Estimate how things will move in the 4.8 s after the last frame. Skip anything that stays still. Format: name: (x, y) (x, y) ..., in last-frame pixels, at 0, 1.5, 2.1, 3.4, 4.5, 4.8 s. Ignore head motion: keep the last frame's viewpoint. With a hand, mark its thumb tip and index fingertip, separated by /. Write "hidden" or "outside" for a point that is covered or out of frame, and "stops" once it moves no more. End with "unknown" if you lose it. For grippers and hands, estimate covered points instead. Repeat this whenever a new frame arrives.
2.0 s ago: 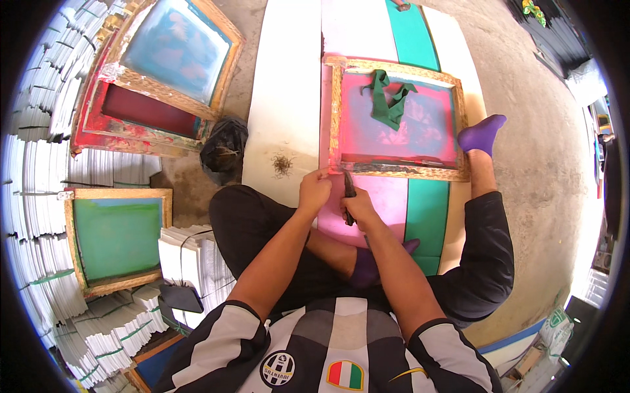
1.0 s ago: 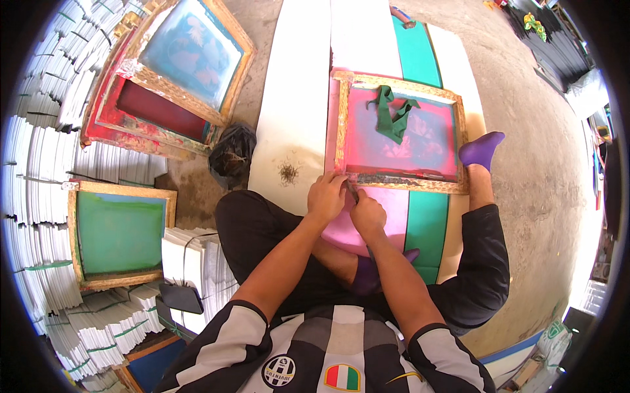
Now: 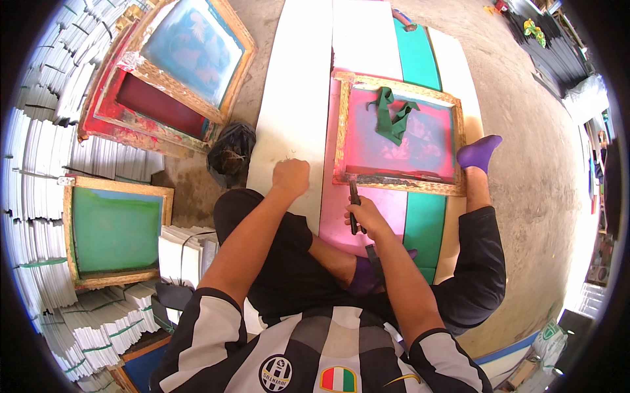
black-handled pliers: (355, 202) (353, 202) (346, 209) (355, 198) (345, 210) (352, 203)
left hand: (299, 177)/(299, 175) (328, 187)/(330, 185) (334, 189)/(335, 186) (326, 184)/(324, 179) (330, 189)/(331, 188) (305, 176)/(304, 176)
right hand: (347, 206)/(348, 205) (345, 209)/(346, 207) (339, 215)/(337, 212) (353, 203)/(357, 205) (338, 214)/(335, 213) (343, 204)/(342, 202)

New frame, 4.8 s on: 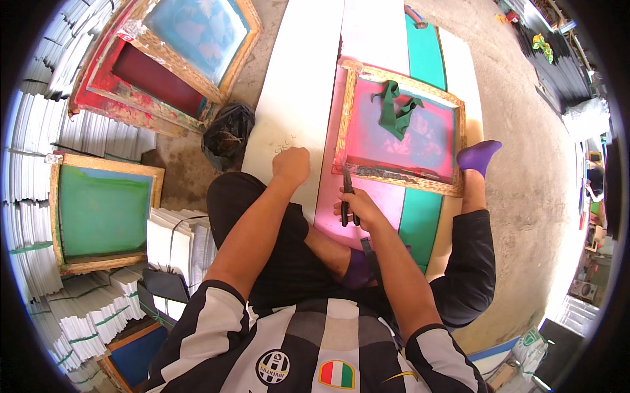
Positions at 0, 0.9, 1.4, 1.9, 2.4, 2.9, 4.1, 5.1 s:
left hand: (303, 163)/(302, 163) (319, 172)/(317, 171) (326, 172)/(327, 171) (327, 174)/(327, 175) (331, 175)/(332, 173) (320, 167)/(318, 167) (313, 155)/(303, 158) (308, 163)/(300, 161)
right hand: (340, 195)/(338, 193) (343, 190)/(344, 193) (345, 189)/(344, 192) (342, 195)/(342, 196) (331, 204)/(330, 199) (340, 192)/(331, 187) stops

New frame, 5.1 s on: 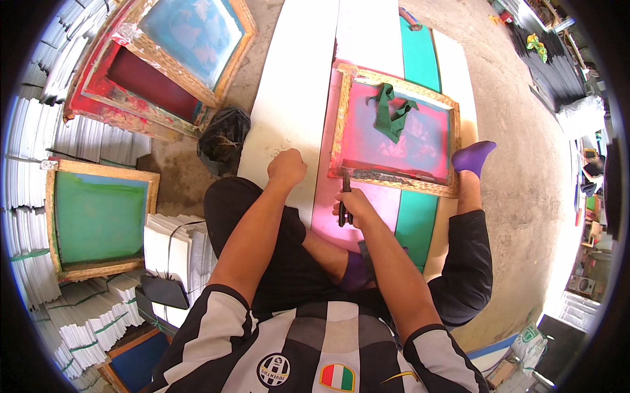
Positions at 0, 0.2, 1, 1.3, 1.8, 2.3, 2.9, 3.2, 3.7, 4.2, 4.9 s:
black-handled pliers: (345, 196) (347, 195) (346, 192) (343, 189) (336, 193) (327, 190) (347, 195) (350, 194) (350, 191) (348, 188) (337, 199)
left hand: (304, 166)/(297, 165) (306, 167)/(298, 165) (291, 166)/(289, 164) (297, 164)/(289, 162) (334, 173)/(330, 178) (321, 163)/(317, 168) (301, 158)/(289, 159) (313, 159)/(301, 162) (321, 158)/(308, 161) (325, 160)/(313, 163) (331, 179)/(331, 174)
right hand: (337, 195)/(336, 197) (337, 193)/(338, 197) (345, 193)/(341, 197) (338, 193)/(339, 193) (331, 195)/(332, 194) (320, 194)/(317, 185) (337, 195)/(338, 194) (342, 192)/(342, 195) (340, 187)/(341, 192) (346, 191)/(344, 197) (330, 204)/(327, 199)

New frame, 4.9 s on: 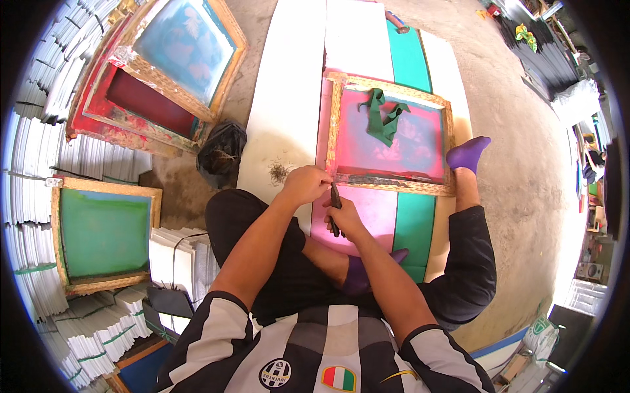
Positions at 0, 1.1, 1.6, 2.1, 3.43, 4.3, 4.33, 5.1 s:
black-handled pliers: (336, 205) (346, 197) (344, 196) (337, 204) (350, 197) (335, 202) (334, 203) (335, 198)
left hand: (328, 187)/(328, 182) (298, 178)/(292, 174) (318, 179)/(314, 177) (326, 184)/(327, 181) (300, 174)/(291, 171) (324, 187)/(324, 184) (323, 187)/(324, 184) (318, 180)/(315, 179)
right hand: (329, 211)/(326, 206) (338, 196)/(338, 200) (340, 199)/(338, 203) (330, 209)/(328, 207) (345, 198)/(345, 198) (331, 209)/(330, 207) (329, 209)/(328, 208) (335, 188)/(321, 190)

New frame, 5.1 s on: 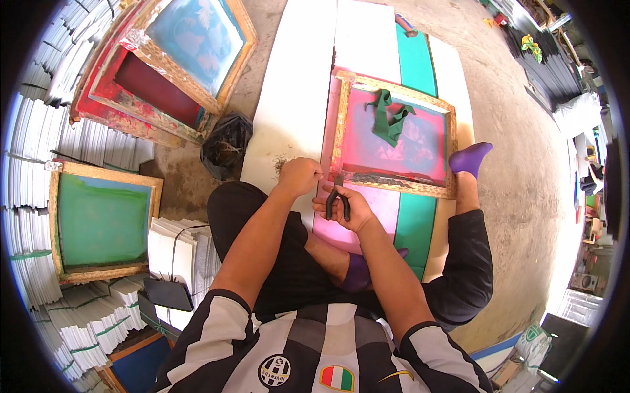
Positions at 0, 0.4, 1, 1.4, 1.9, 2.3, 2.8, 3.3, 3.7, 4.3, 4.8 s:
left hand: (321, 176)/(319, 175) (318, 177)/(317, 175) (302, 170)/(299, 171) (298, 172)/(289, 172) (322, 174)/(317, 181) (310, 165)/(307, 168) (288, 167)/(282, 165) (298, 165)/(288, 165) (309, 166)/(297, 167) (312, 168)/(300, 172) (319, 176)/(310, 177)
right hand: (338, 185)/(324, 187) (342, 192)/(342, 195) (339, 196)/(341, 199) (335, 197)/(340, 200) (323, 200)/(329, 200) (320, 202)/(319, 195) (333, 204)/(335, 201) (331, 199)/(332, 202) (335, 202)/(334, 204) (328, 208)/(330, 204) (336, 207)/(336, 203)

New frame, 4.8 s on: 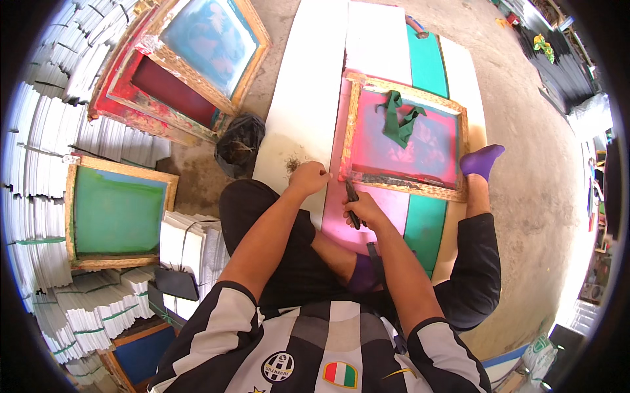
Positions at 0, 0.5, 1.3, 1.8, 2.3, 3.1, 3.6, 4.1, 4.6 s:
left hand: (330, 176)/(321, 177) (340, 181)/(341, 179) (304, 168)/(302, 168) (312, 168)/(302, 168) (328, 179)/(334, 177) (336, 185)/(339, 180) (306, 169)/(299, 168) (323, 176)/(309, 172) (333, 178)/(320, 177)

